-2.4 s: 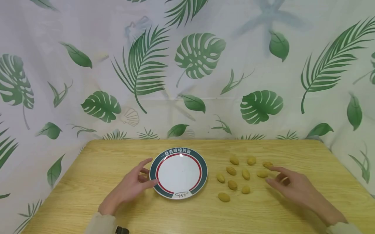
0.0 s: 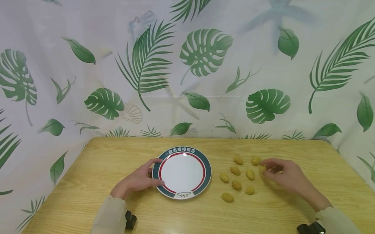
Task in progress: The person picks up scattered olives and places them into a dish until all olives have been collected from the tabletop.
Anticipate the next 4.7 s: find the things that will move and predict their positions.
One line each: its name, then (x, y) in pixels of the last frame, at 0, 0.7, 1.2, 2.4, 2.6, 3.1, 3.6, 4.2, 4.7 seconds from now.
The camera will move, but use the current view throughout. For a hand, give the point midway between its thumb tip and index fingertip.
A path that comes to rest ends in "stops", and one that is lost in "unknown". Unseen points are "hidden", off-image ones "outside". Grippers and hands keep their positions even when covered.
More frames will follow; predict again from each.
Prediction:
yellow olive: (262, 168) (248, 164) (235, 161) (207, 165) (203, 166) (193, 167) (184, 172) (180, 173) (180, 174)
right hand: (261, 164) (248, 159) (236, 157) (212, 162) (207, 162) (198, 164) (190, 169) (185, 169) (191, 167)

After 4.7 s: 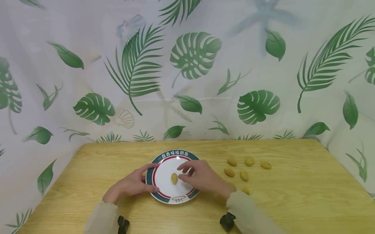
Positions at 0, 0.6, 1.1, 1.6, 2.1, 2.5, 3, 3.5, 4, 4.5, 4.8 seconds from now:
right hand: (185, 170) (212, 160) (225, 156) (237, 158) (245, 161) (247, 166) (246, 170) (244, 172) (242, 173) (242, 172) (243, 168)

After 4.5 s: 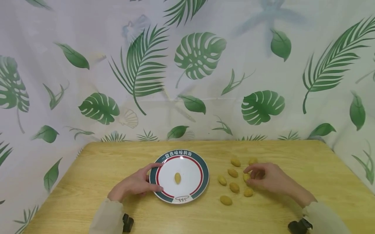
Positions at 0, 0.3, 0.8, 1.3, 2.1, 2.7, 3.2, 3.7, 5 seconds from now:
yellow olive: (247, 177) (247, 173) (240, 169) (229, 168) (216, 172) (206, 173) (198, 176) (191, 177) (187, 183)
right hand: (246, 173) (247, 169) (241, 165) (231, 165) (219, 168) (209, 171) (202, 173) (195, 174) (193, 178)

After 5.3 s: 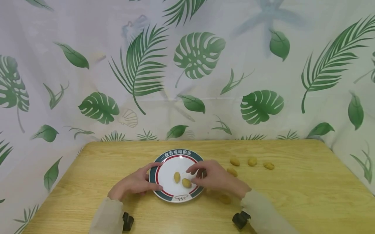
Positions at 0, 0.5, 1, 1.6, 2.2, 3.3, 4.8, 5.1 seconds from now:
brownish yellow olive: (233, 187) (233, 187) (233, 187) (233, 187) (233, 187) (235, 186) (225, 170) (219, 167)
right hand: (195, 172) (204, 167) (217, 165) (229, 167) (235, 176) (235, 180) (226, 166) (221, 164)

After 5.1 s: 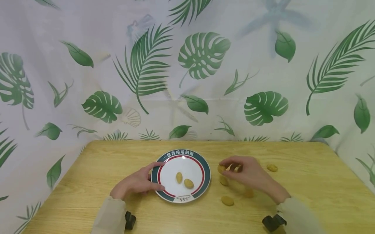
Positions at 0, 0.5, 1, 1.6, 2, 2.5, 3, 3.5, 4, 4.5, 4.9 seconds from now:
brownish yellow olive: (221, 168) (213, 168) (203, 171) (196, 171) (194, 173) stops
right hand: (224, 165) (216, 165) (206, 167) (200, 169) (199, 170) (200, 169) (211, 166) (225, 161) (237, 162) (238, 164) (235, 168)

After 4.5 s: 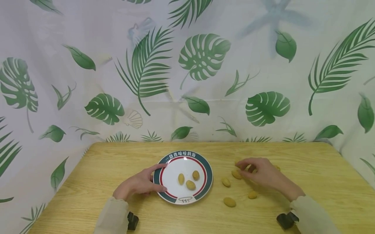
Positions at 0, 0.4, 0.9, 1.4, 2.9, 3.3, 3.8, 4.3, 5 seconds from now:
yellow olive: (236, 174) (236, 174) (236, 176) (235, 174) (211, 165) (205, 164) (196, 166) stops
right hand: (239, 165) (237, 169) (235, 171) (236, 170) (213, 162) (208, 161) (200, 163) stops

